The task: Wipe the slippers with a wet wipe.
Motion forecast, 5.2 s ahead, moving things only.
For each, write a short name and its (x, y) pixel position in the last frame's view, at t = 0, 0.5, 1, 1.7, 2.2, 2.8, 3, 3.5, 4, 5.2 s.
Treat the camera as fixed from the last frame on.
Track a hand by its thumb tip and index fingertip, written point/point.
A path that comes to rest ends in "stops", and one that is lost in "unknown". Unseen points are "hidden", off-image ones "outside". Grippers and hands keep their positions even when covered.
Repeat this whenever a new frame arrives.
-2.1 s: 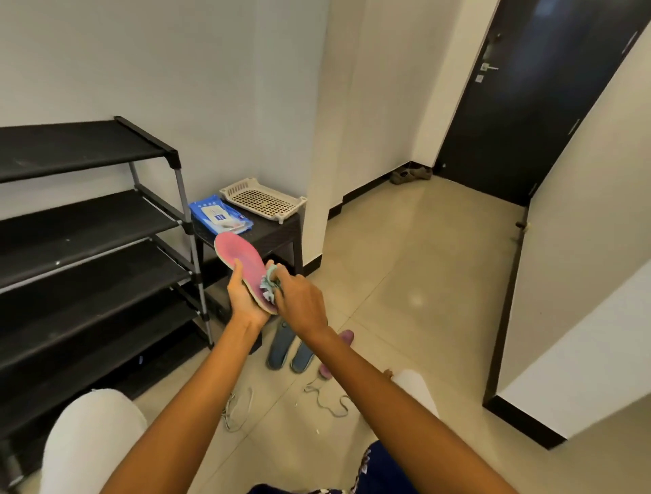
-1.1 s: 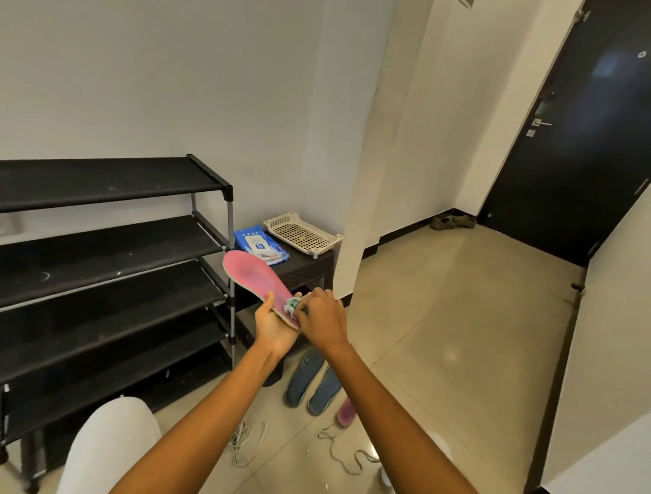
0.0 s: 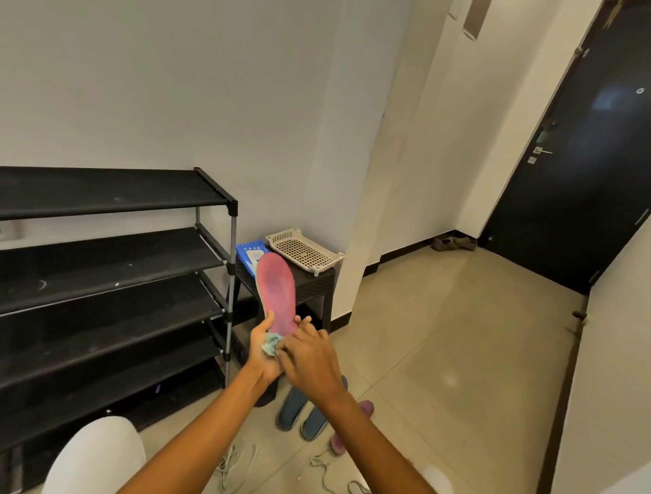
pink insole-like slipper: (278, 295) (287, 300) (293, 303) (295, 312) (300, 316) (303, 333) (286, 339) (277, 343) (270, 337) (265, 311)
light blue wet wipe: (272, 344) (309, 298) (301, 305) (291, 306) (311, 287) (304, 282) (281, 331) (277, 313) (264, 314) (270, 314)
left hand: (275, 310)/(300, 319) (297, 301)/(310, 297) (290, 301)/(310, 303) (283, 290)/(318, 299) (288, 296)/(318, 295) (299, 287)/(321, 294) (275, 290)/(308, 306) (274, 298)/(299, 310) (261, 289)/(295, 306) (258, 302)/(290, 314)
right hand: (278, 350)/(278, 353) (315, 295)/(318, 300) (302, 311)/(302, 316) (293, 320)/(288, 308) (302, 304)/(302, 283) (313, 288)/(307, 279) (289, 337)/(281, 330) (281, 325)/(275, 326) (270, 327)/(261, 320) (273, 329)/(272, 318)

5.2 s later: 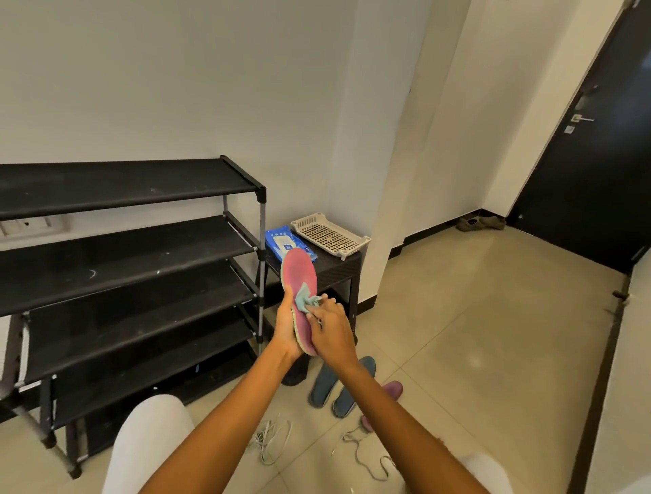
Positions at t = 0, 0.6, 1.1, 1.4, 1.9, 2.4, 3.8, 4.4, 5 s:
pink insole-like slipper: (300, 295) (292, 295) (311, 284) (298, 291) (304, 295) (307, 299) (352, 340) (358, 333) (408, 371)
light blue wet wipe: (305, 298) (293, 313) (303, 295) (290, 332) (295, 330) (303, 333) (345, 345) (344, 359) (405, 395)
left hand: (293, 287)/(325, 298) (282, 285)/(320, 295) (314, 283)/(324, 291) (291, 289)/(315, 297) (296, 297)/(320, 303) (298, 305)/(320, 310) (342, 344)/(358, 347) (348, 340)/(369, 342) (395, 373)/(402, 372)
right hand: (309, 312)/(307, 302) (305, 329)/(289, 321) (318, 304)/(313, 297) (308, 329)/(302, 328) (310, 337)/(304, 342) (310, 337)/(306, 337) (352, 344)/(352, 338) (351, 356)/(349, 352) (406, 388)/(404, 395)

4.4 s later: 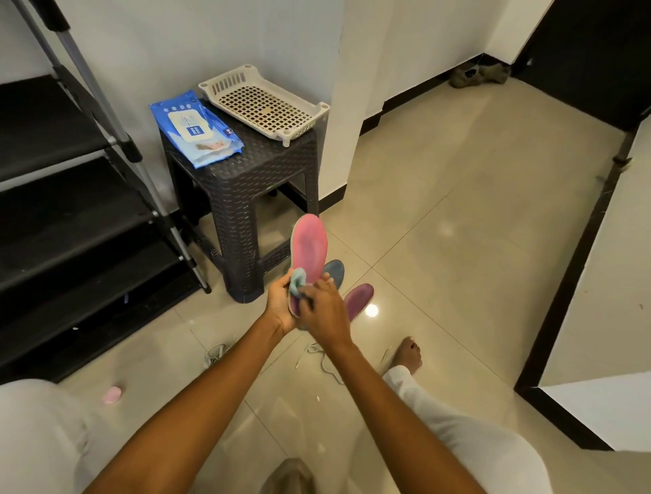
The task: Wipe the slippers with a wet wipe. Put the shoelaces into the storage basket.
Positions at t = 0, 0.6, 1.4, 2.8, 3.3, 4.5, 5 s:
pink insole-like slipper: (308, 260) (375, 291) (376, 324) (377, 318) stops
light blue wet wipe: (298, 282) (377, 304) (373, 331) (252, 145) (243, 146) (233, 144) (233, 144)
left hand: (295, 271)/(323, 273) (361, 295)/(370, 295) (361, 316)/(362, 321) (215, 178)/(197, 157) (217, 155)/(207, 125) (228, 343)/(223, 337) (230, 357)/(227, 359)
right hand: (297, 296)/(295, 289) (375, 311)/(373, 316) (375, 330)/(373, 333) (250, 148)/(243, 140) (224, 161)/(224, 149) (246, 339)/(242, 331) (241, 357)/(234, 346)

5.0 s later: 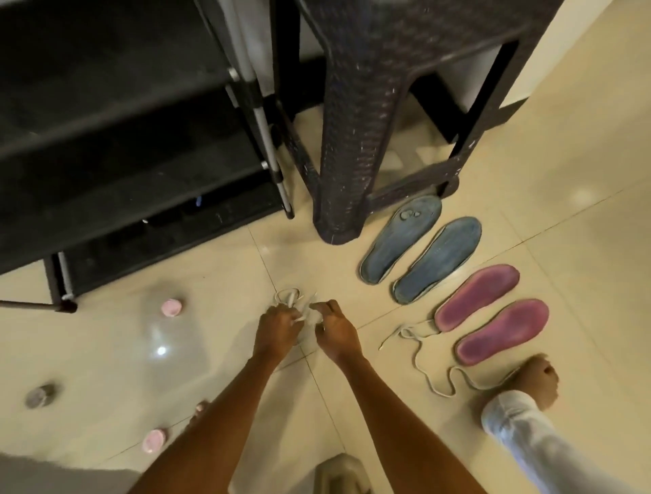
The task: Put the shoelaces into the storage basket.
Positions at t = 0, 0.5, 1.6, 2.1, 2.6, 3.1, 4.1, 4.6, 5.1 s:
white shoelace: (297, 308) (233, 299) hidden hidden hidden hidden hidden hidden hidden
left hand: (303, 317)/(300, 316) (218, 288)/(209, 325) unknown
right hand: (318, 324)/(311, 304) (248, 302)/(233, 306) unknown

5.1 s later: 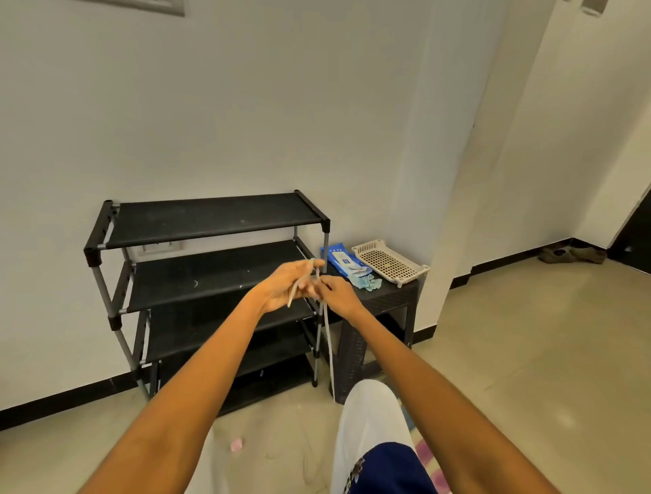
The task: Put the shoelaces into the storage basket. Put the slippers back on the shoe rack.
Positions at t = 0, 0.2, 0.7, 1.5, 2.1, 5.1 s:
white shoelace: (323, 306) (328, 311) (328, 288) (322, 306) (321, 306) (310, 430)
left hand: (312, 267)/(324, 266) (309, 258)/(325, 279) (310, 275)/(322, 277) (312, 281)/(321, 286) (315, 276)/(324, 280) (369, 413)/(369, 409)
right hand: (317, 283)/(314, 297) (321, 277)/(314, 285) (331, 286)/(331, 297) (321, 287)/(319, 286) (318, 279)/(319, 272) unknown

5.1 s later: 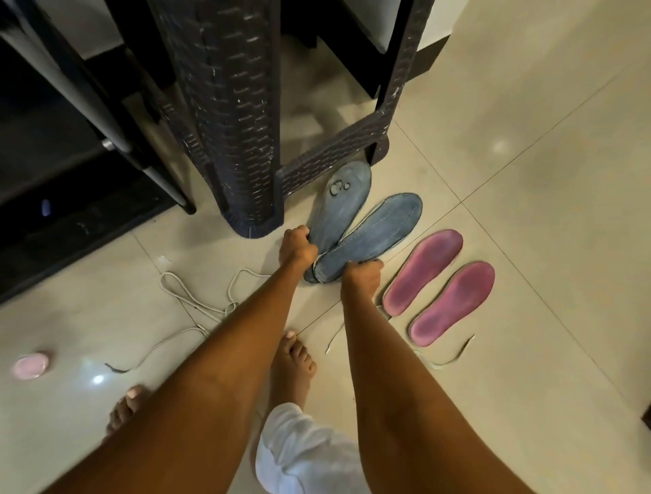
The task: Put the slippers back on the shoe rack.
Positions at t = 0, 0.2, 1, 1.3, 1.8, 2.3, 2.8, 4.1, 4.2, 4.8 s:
pink insole-like slipper: (421, 272) (421, 272) (421, 272) (421, 272) (421, 272) (421, 272) (421, 272) (421, 272) (421, 272) (432, 263)
blue slipper with ring mark: (336, 214) (331, 215) (239, 253) hidden hidden hidden hidden hidden hidden hidden
plain blue slipper: hidden (359, 235) (355, 258) (40, 350) hidden hidden hidden hidden hidden hidden
left hand: (307, 248)/(307, 238) (299, 243)/(299, 235) (202, 329)/(207, 303) outside unknown

